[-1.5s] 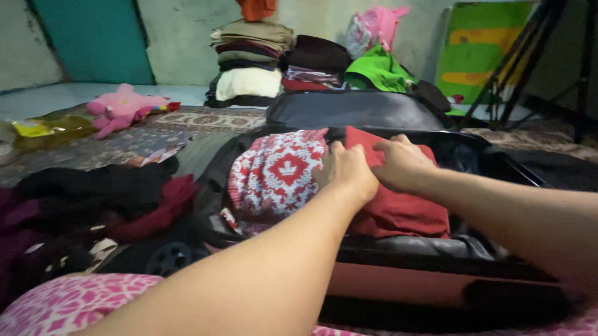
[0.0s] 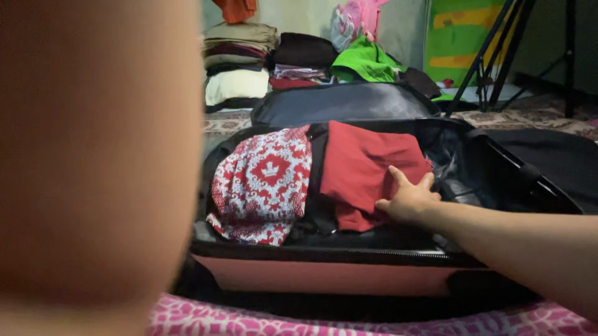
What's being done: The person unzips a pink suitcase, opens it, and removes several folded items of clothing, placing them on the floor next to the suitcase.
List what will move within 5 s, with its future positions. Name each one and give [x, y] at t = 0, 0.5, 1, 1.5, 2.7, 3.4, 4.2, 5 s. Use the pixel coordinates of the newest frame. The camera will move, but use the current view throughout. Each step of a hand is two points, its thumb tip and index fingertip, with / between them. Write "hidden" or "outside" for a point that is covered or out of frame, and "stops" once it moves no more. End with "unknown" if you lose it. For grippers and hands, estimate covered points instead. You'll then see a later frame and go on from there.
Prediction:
folded red garment: [372, 174] [372, 174] [372, 174] [371, 179] [369, 176] [369, 173] [355, 174] [299, 140]
left hand: [288, 18]/outside [120, 156]/[78, 144] [311, 21]/outside [349, 197]/[343, 171] [348, 201]/[352, 176] [349, 196]/[349, 181] [345, 203]/[346, 191] [285, 156]/[279, 131]
right hand: [376, 207]/[395, 166] [377, 209]/[394, 168] [376, 210]/[393, 169] [377, 215]/[408, 167] [388, 217]/[398, 167] [378, 210]/[397, 175] [380, 217]/[380, 174] [324, 161]/[324, 122]

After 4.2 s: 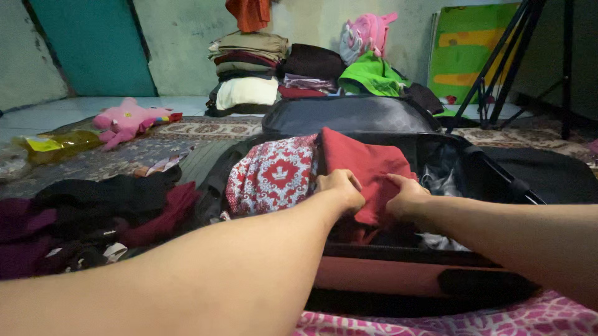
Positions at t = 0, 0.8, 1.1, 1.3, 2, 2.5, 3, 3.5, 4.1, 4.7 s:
folded red garment: [366, 175] [313, 140] [274, 133] [245, 127] [59, 147] [40, 201] [58, 206] stops
folded black garment: [350, 202] [350, 202] [350, 202] [350, 202] [350, 202] [350, 202] [350, 202] [350, 202] [368, 174] [375, 193]
left hand: [356, 203]/[358, 191] [301, 154]/[295, 130] [256, 147]/[254, 120] [223, 141]/[221, 112] [21, 173]/[16, 142] [37, 240]/[5, 210] [203, 161]/[194, 143] [333, 177]/[327, 165] [350, 181]/[338, 168] [372, 200]/[349, 180]
right hand: [390, 218]/[390, 176] [338, 160]/[339, 123] [302, 151]/[301, 112] [269, 143]/[270, 105] [99, 166]/[93, 123] [108, 221]/[99, 189] [226, 157]/[223, 131] [346, 198]/[343, 166] [375, 195]/[351, 168] [395, 219]/[375, 206]

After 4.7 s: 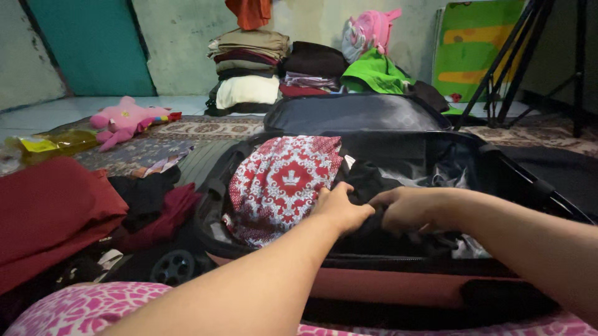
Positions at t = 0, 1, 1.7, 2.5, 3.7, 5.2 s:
folded black garment: [374, 201] [373, 202] [364, 189] [343, 142] [235, 123] [55, 203]
left hand: [370, 209]/[347, 187] [357, 227]/[365, 192] [338, 206]/[352, 169] [315, 162]/[325, 122] [212, 143]/[215, 99] [51, 230]/[9, 207]
right hand: [394, 229]/[374, 215] [387, 220]/[383, 193] [379, 196]/[372, 164] [359, 151]/[352, 118] [258, 126]/[250, 88] [100, 225]/[99, 190]

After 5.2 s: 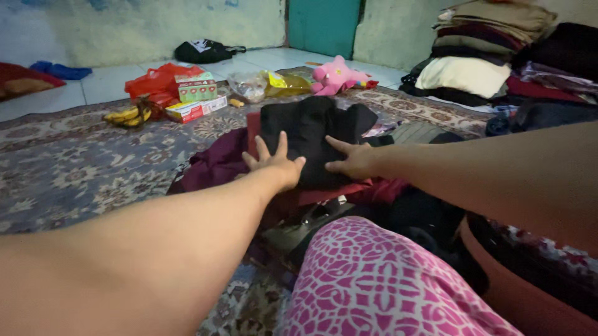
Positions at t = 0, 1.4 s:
red and white patterned cloth: [547, 250] outside
left hand: [304, 159]/[283, 131] outside/[580, 187]
right hand: [328, 168]/[330, 137] outside

